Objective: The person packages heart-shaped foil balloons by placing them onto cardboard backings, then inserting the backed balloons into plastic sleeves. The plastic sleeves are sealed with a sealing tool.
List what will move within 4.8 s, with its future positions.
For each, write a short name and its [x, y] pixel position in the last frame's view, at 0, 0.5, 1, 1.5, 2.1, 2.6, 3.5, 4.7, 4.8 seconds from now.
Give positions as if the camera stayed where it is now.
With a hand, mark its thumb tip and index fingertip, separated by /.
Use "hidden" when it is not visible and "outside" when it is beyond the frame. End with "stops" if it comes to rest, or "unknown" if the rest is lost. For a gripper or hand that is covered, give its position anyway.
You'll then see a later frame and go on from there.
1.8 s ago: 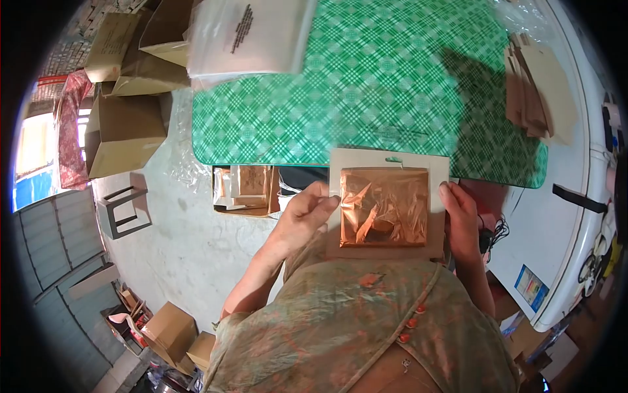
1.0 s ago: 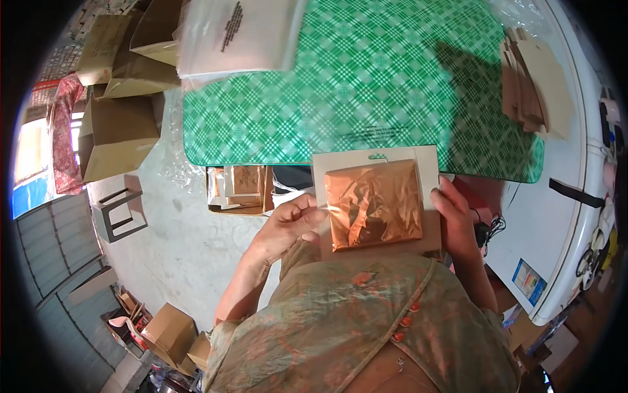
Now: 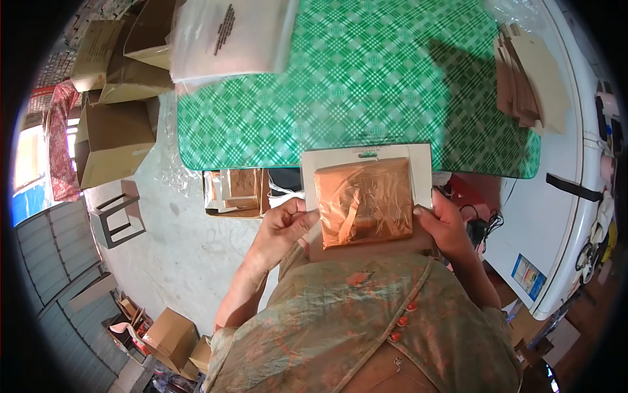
copper foil balloon on cardboard backing in clear sleeve: [366, 200] [361, 185] [362, 170] [362, 168] [375, 150] [380, 158] [371, 149] [356, 184] [354, 184]
left hand: [315, 222]/[317, 209] [314, 210]/[316, 184] [316, 197]/[320, 173] [321, 210]/[325, 179] [323, 188]/[325, 166] [317, 166]/[334, 167] [319, 102]/[313, 112] [312, 238]/[317, 208] [308, 230]/[311, 202]
right hand: [417, 208]/[407, 194] [416, 198]/[405, 188] [416, 188]/[408, 176] [414, 194]/[402, 182] [419, 194]/[421, 178] [410, 179]/[418, 150] [424, 168]/[432, 143] [418, 197]/[400, 186] [413, 199]/[396, 189]

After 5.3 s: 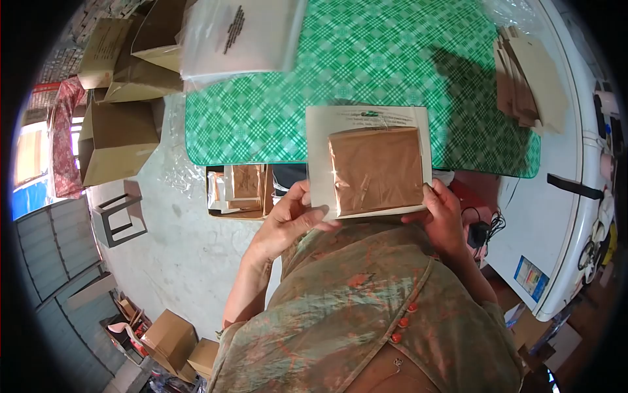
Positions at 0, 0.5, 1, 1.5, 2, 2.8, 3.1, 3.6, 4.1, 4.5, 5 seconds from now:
copper foil balloon on cardboard backing in clear sleeve: [372, 165] [374, 170] [374, 170] [374, 167] [377, 162] [362, 179] [362, 186] [362, 177] [380, 150] [387, 150] [386, 151]
left hand: [320, 208]/[326, 189] [320, 179]/[322, 173] [321, 173]/[316, 177] [319, 163]/[314, 128] [324, 149]/[325, 106] [316, 205]/[317, 192] [320, 219]/[324, 207] [321, 220]/[324, 201] [330, 181]/[333, 182] [331, 173]/[340, 181] [334, 163]/[349, 176]
right hand: [425, 189]/[411, 185] [418, 193]/[405, 179] [414, 194]/[404, 187] [410, 197]/[408, 180] [412, 192]/[405, 176] [410, 201]/[398, 189] [410, 206]/[400, 197] [412, 212]/[401, 197] [426, 191]/[414, 192] [447, 159]/[447, 150] [361, 132]/[349, 103]

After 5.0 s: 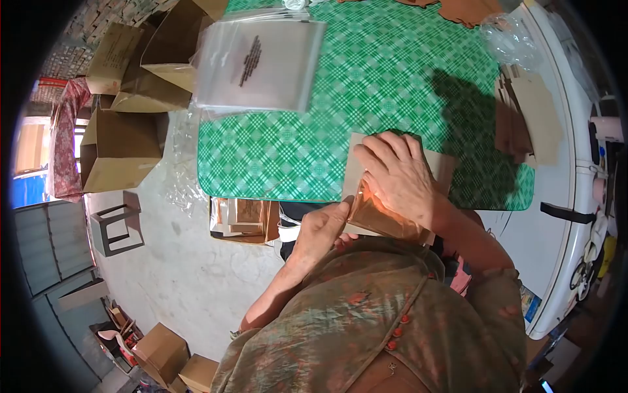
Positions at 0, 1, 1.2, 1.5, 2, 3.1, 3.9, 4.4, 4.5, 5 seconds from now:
copper foil balloon on cardboard backing in clear sleeve: [392, 195] [388, 182] [385, 184] [388, 182] [391, 179] [386, 227] [374, 229] [373, 221] [375, 221] [379, 203]
left hand: [344, 204]/[356, 215] [342, 217]/[348, 208] [344, 224]/[350, 214] [349, 220]/[354, 215] [348, 217]/[355, 217] [328, 176]/[338, 179] [320, 199]/[326, 209] [319, 225]/[328, 223] [341, 253]/[342, 234] [349, 248]/[342, 215]
right hand: [370, 176]/[362, 150] [421, 185]/[435, 145] [440, 211]/[455, 184] [418, 240]/[426, 228] [420, 224]/[409, 221] [438, 201]/[417, 193] [425, 218]/[415, 227] [422, 239]/[414, 244] [423, 240]/[415, 241] [412, 245]/[415, 215]

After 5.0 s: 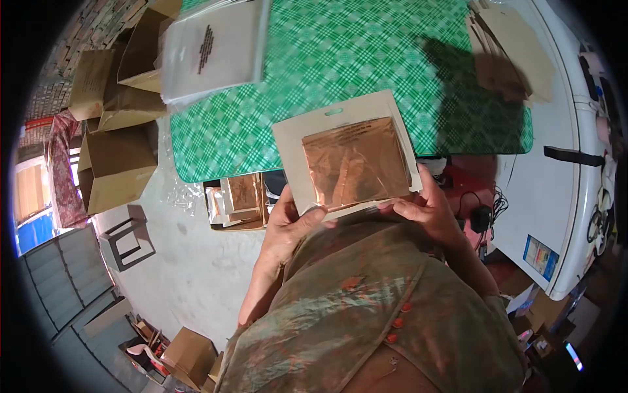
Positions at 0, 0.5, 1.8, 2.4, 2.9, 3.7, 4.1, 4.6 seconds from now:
copper foil balloon on cardboard backing in clear sleeve: [350, 158] [348, 150] [352, 101] [349, 98] [347, 103] [352, 127] [350, 128] [350, 133]
left hand: [324, 211]/[314, 178] [325, 204]/[313, 174] [323, 153]/[328, 152] [325, 153]/[332, 158] [322, 163]/[330, 170] [302, 187]/[304, 179] [306, 190]/[307, 180] [317, 201]/[315, 178]
right hand: [397, 200]/[396, 167] [396, 186]/[390, 172] [427, 154]/[443, 135] [356, 193]/[363, 137] [372, 191]/[377, 156] [403, 179]/[397, 174] [410, 181]/[400, 173] [403, 182]/[399, 173]

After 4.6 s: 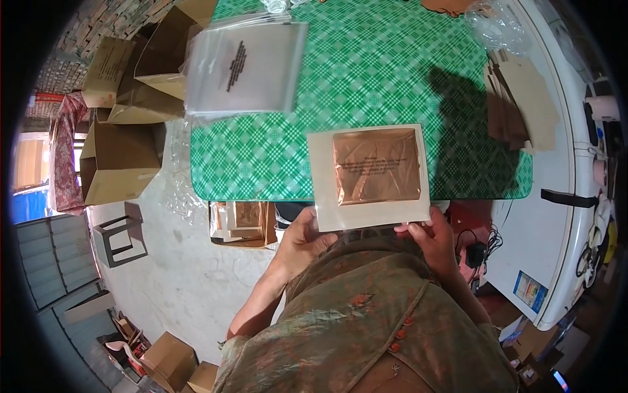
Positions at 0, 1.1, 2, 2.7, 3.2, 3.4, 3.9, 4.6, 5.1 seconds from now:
copper foil balloon on cardboard backing in clear sleeve: [371, 174] [380, 141] [387, 123] [389, 123] [390, 123] [389, 124] [389, 129] stops
left hand: [334, 234]/[334, 213] [333, 202]/[320, 182] [410, 169]/[421, 137] unknown
right hand: [413, 223]/[410, 213] [428, 194]/[435, 187] [451, 187]/[447, 171] [456, 200]/[451, 190] [449, 185]/[448, 178] [444, 184]/[446, 179] [439, 200]/[444, 192] [478, 254]/[479, 245] [447, 132]/[442, 117]

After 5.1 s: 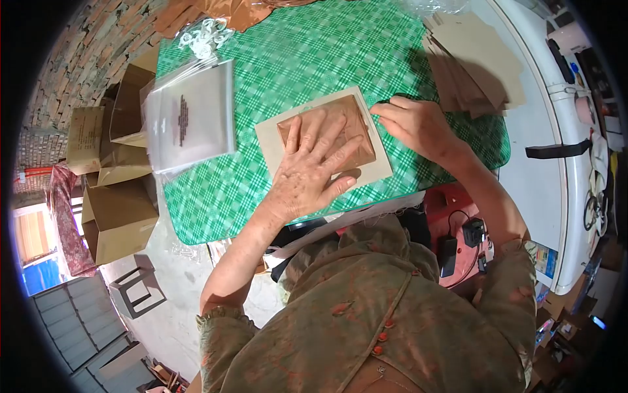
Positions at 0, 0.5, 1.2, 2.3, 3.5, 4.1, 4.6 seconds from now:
copper foil balloon on cardboard backing in clear sleeve: [325, 141] [324, 141] [325, 143] [326, 146] [335, 158] [323, 164] [316, 175]
left hand: [356, 180]/[359, 141] [356, 180]/[358, 139] [356, 180]/[361, 144] [354, 202]/[356, 156] [306, 205]/[295, 209] [286, 214]/[278, 203] [290, 229]/[270, 218]
right hand: [389, 124]/[378, 110] [380, 124]/[372, 112] [389, 142]/[377, 130] [395, 200]/[396, 191] [397, 184]/[401, 181] [395, 172]/[398, 152] [343, 125]/[345, 112]

